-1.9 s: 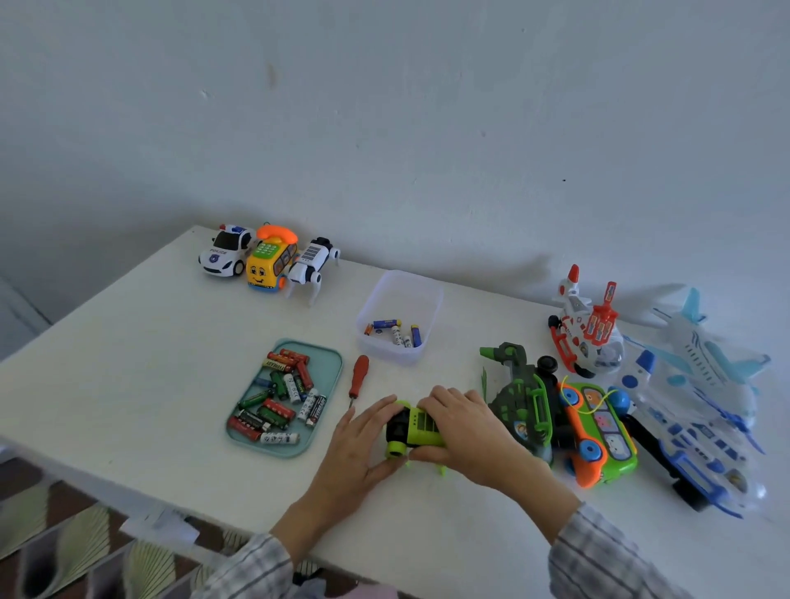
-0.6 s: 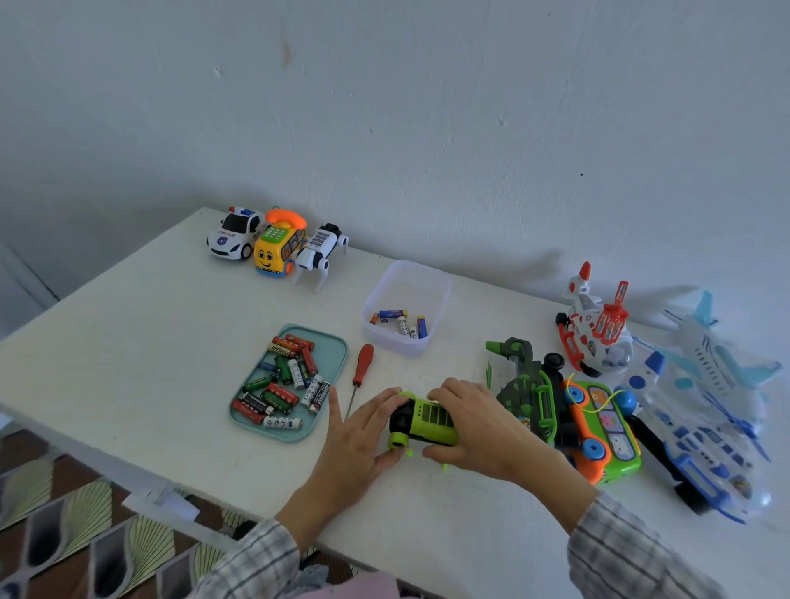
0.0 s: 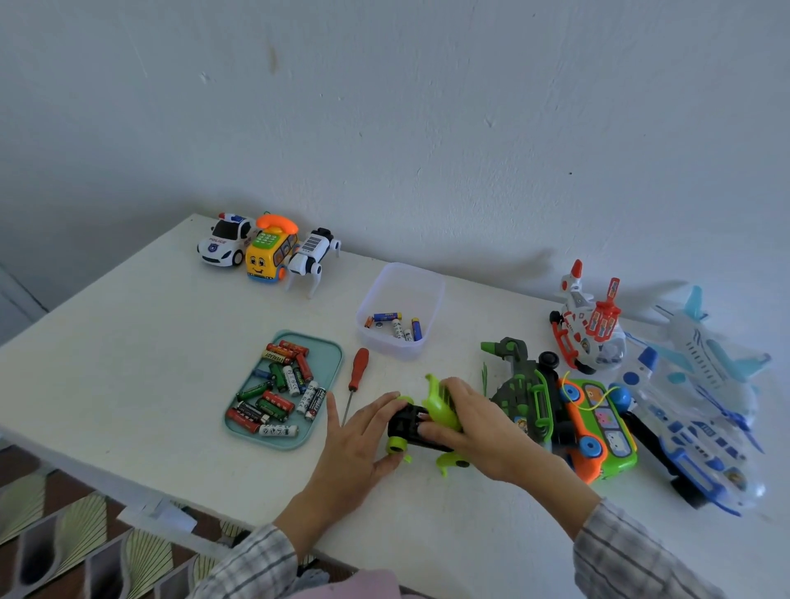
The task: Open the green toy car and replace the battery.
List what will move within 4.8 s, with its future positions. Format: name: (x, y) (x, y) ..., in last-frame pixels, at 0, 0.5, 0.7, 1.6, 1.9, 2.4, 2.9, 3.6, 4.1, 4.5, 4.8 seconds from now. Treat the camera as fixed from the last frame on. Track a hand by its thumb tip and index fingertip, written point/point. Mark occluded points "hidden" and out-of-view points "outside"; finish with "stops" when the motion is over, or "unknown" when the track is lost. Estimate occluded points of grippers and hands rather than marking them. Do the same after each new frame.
lime green and black robot dog toy: (427, 431) (431, 432) (431, 433) (421, 427) (414, 412) (405, 406) (399, 414) (400, 413) (396, 413) (337, 401) (217, 334)
lime green battery cover: (441, 405) (451, 390) hidden hidden hidden hidden (443, 371) stops
orange battery: hidden (431, 418) (430, 421) (418, 408) (423, 364) (408, 318) hidden hidden hidden hidden hidden
orange battery: hidden (418, 413) (418, 413) (418, 413) (418, 413) (397, 389) (397, 395) (403, 386) (401, 312) hidden hidden
left hand: (404, 446)/(403, 396) (410, 448)/(403, 394) (410, 450)/(398, 391) (400, 437)/(389, 390) (394, 430)/(378, 385) (401, 433)/(373, 388) (411, 448)/(383, 400) (414, 446)/(384, 401) (401, 451)/(382, 406) (331, 438)/(323, 386) (217, 370)/(203, 326)
right hand: (416, 423)/(435, 402) (439, 380)/(453, 365) (419, 408)/(415, 405) (407, 406)/(403, 411) (414, 358)/(412, 348) (400, 316)/(405, 319) (422, 375)/(424, 400) (432, 372)/(429, 400) (408, 319)/(411, 314) (397, 329)/(398, 330) (324, 340)/(324, 337)

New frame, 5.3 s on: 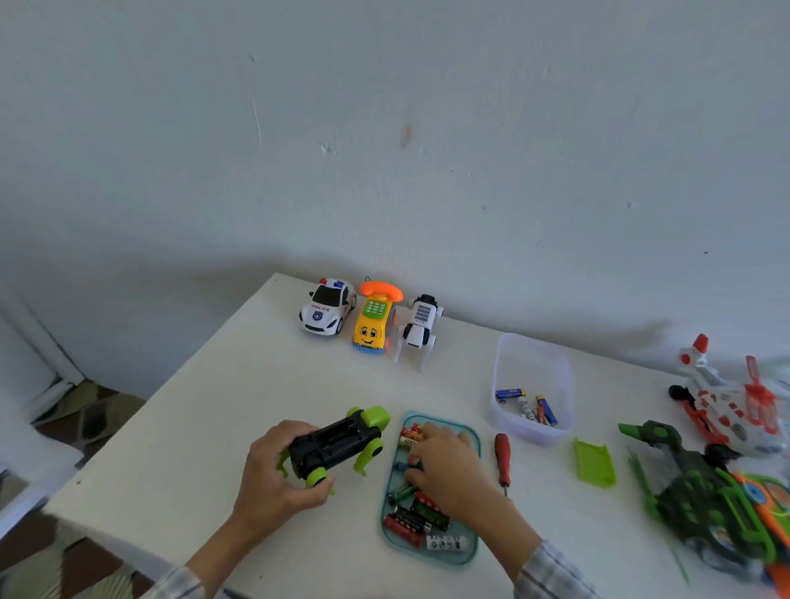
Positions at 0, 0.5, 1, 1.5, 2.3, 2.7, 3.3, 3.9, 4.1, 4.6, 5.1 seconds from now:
lime green and black robot dog toy: (337, 445) (335, 449) (334, 446) (320, 450) (334, 449) (339, 447) (338, 450) (334, 454) (333, 454) (335, 453) (330, 449)
dark battery with blue-green label: hidden (409, 424) (364, 427) hidden hidden (338, 436) (337, 440) (333, 443) (332, 443) (333, 443) (331, 437)
dark battery with blue-green label: hidden hidden hidden hidden hidden (438, 451) (439, 452) (341, 440) (341, 444) (336, 453) (335, 445)
right hand: (407, 462)/(410, 460) (412, 439)/(402, 405) (369, 434)/(368, 425) (310, 435)/(307, 440) (321, 432)/(344, 416) (442, 455)/(438, 460) (439, 452)/(442, 458) (348, 436)/(354, 431) (349, 433)/(351, 427) (347, 438)/(352, 457) (371, 433)/(362, 443)

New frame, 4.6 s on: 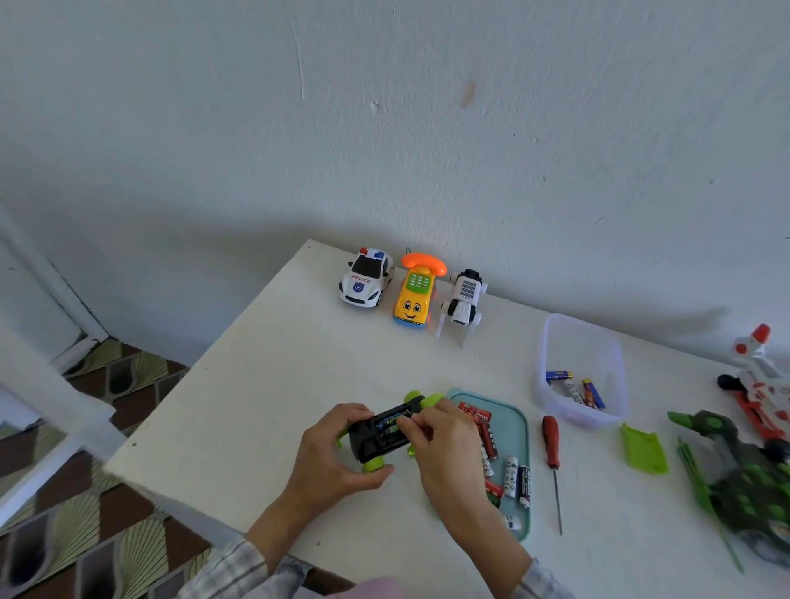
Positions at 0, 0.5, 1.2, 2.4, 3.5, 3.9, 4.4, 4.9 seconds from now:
lime green and black robot dog toy: (390, 430) (386, 425) (580, 441) (713, 502) (694, 499) (683, 497) (662, 512) (594, 432)
lime green battery cover: (643, 448) (643, 448) (657, 451) outside (735, 498) (713, 498) (694, 512) (607, 428)
dark battery with blue-green label: (388, 420) (387, 414) hidden (722, 486) hidden hidden hidden hidden
left hand: (393, 466)/(375, 417) (386, 461)/(369, 414) (594, 495)/(544, 432) (732, 552)/(663, 465) (720, 543)/(657, 459) (709, 542)/(652, 456) (636, 536)/(646, 436) (565, 418)/(560, 353)
right hand: (402, 415)/(408, 434) (431, 413)/(421, 422) (621, 472)/(636, 469) outside/(761, 451) (682, 526)/(675, 467) (687, 526)/(673, 492) (672, 486)/(640, 497) (591, 421)/(574, 426)

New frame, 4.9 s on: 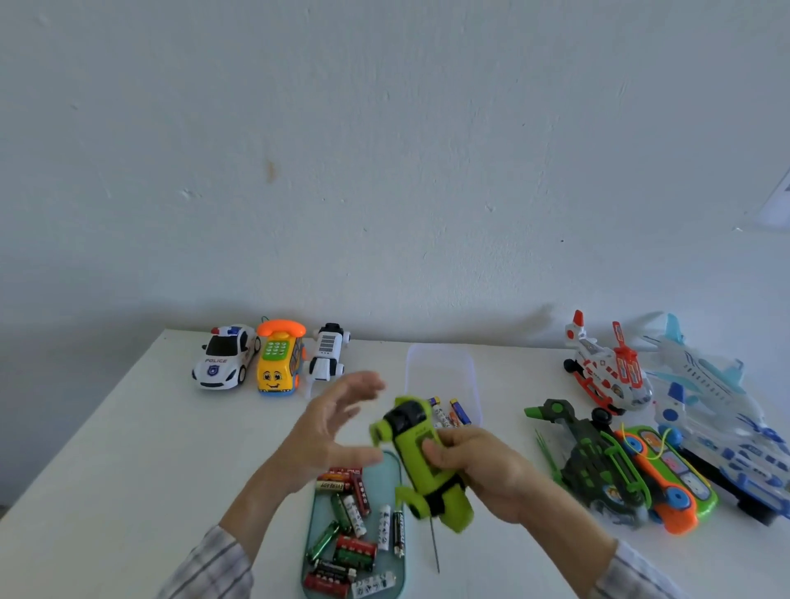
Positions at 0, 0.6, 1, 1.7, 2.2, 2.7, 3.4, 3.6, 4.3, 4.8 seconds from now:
lime green and black robot dog toy: (423, 462) (367, 351) (374, 354) stops
lime green battery cover: (423, 457) (366, 344) (374, 347) stops
clear plastic container: (442, 388) (442, 388) (442, 388) (442, 388) (442, 388) (442, 388) (459, 400) (481, 410) (503, 420) (500, 413)
green toy helicopter: (599, 467) (599, 467) (599, 467) (599, 467) (599, 467) (599, 467) (599, 467) (599, 467) (603, 458) (621, 462)
left hand: (385, 459)/(383, 392) (331, 420)/(342, 408) (330, 416)/(341, 414) (332, 424)/(341, 417) (331, 414)/(341, 416) (334, 419)/(341, 416) (332, 422)/(334, 406) (332, 425)/(332, 409) (525, 515)/(474, 456) (507, 456)/(456, 423)
right hand: (415, 453)/(406, 461) (363, 341)/(362, 348) (374, 344)/(374, 351) (374, 340)/(375, 350) (370, 346)/(376, 353) (395, 396)/(399, 381) (463, 485)/(453, 472) (475, 467)/(470, 470) (588, 490)/(608, 435) (608, 487)/(623, 442)

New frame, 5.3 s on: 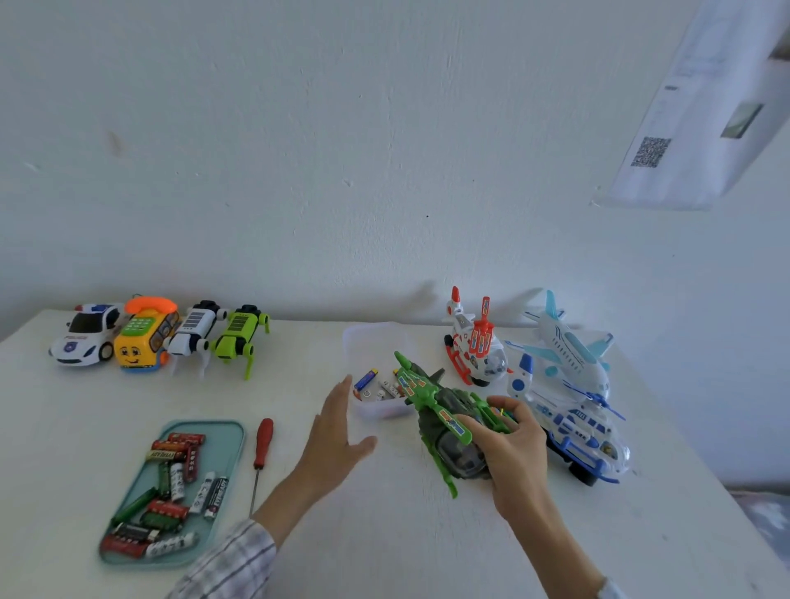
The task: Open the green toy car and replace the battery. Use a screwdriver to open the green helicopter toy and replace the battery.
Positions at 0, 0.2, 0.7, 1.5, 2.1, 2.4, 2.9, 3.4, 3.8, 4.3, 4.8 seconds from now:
green toy helicopter: (453, 427) (430, 431) (231, 419) (180, 396) (281, 409) (324, 435) (333, 452) (352, 458) stops
red-handled screwdriver: (262, 453) (262, 453) (262, 453) (331, 432) (325, 410) (369, 427) (367, 439) (435, 373) (391, 388) stops
left hand: (377, 434)/(350, 371) (398, 464)/(385, 363) (236, 463)/(221, 391) (152, 427)/(180, 403) (253, 425)/(288, 406) (264, 459)/(250, 373) (334, 465)/(347, 420) (359, 453)/(356, 439) (360, 457)/(349, 436) stops
right hand: (450, 419)/(480, 400) (417, 426)/(449, 395) (310, 385)/(304, 394) (322, 444)/(317, 422) (270, 443)/(297, 414) (335, 464)/(351, 441) (341, 476)/(346, 451) (406, 361)/(417, 377) (367, 378)/(385, 370) (368, 389)/(388, 379) (365, 387)/(384, 374)

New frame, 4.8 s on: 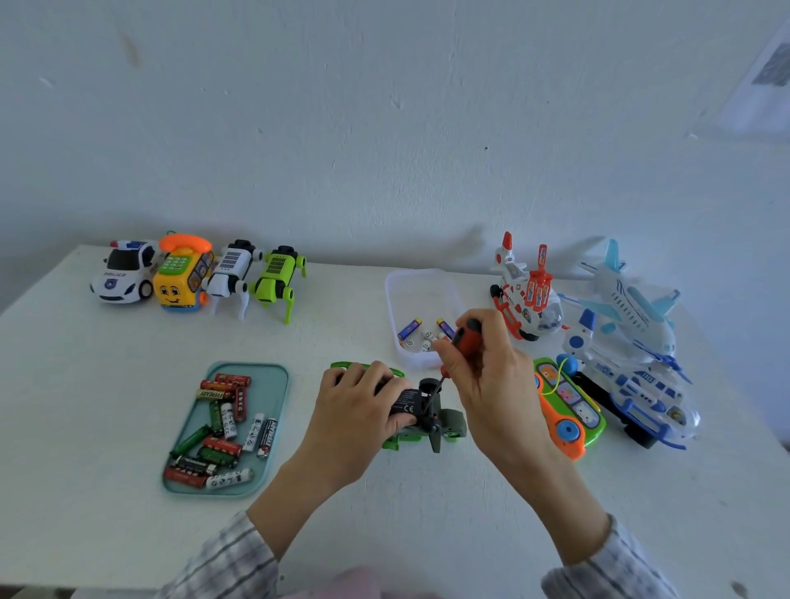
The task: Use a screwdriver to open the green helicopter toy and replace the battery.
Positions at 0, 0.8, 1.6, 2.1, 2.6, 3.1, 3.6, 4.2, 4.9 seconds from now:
red-handled screwdriver: (459, 351) (456, 337) (457, 331) (460, 330) (462, 329) stops
right hand: (432, 342)/(454, 329) (459, 338)/(451, 309) (461, 303)/(468, 299) (472, 308)/(473, 291) (477, 307)/(479, 297) (473, 300)/(476, 295) (436, 304)/(454, 289) (454, 308)/(472, 287) (467, 300)/(472, 291)

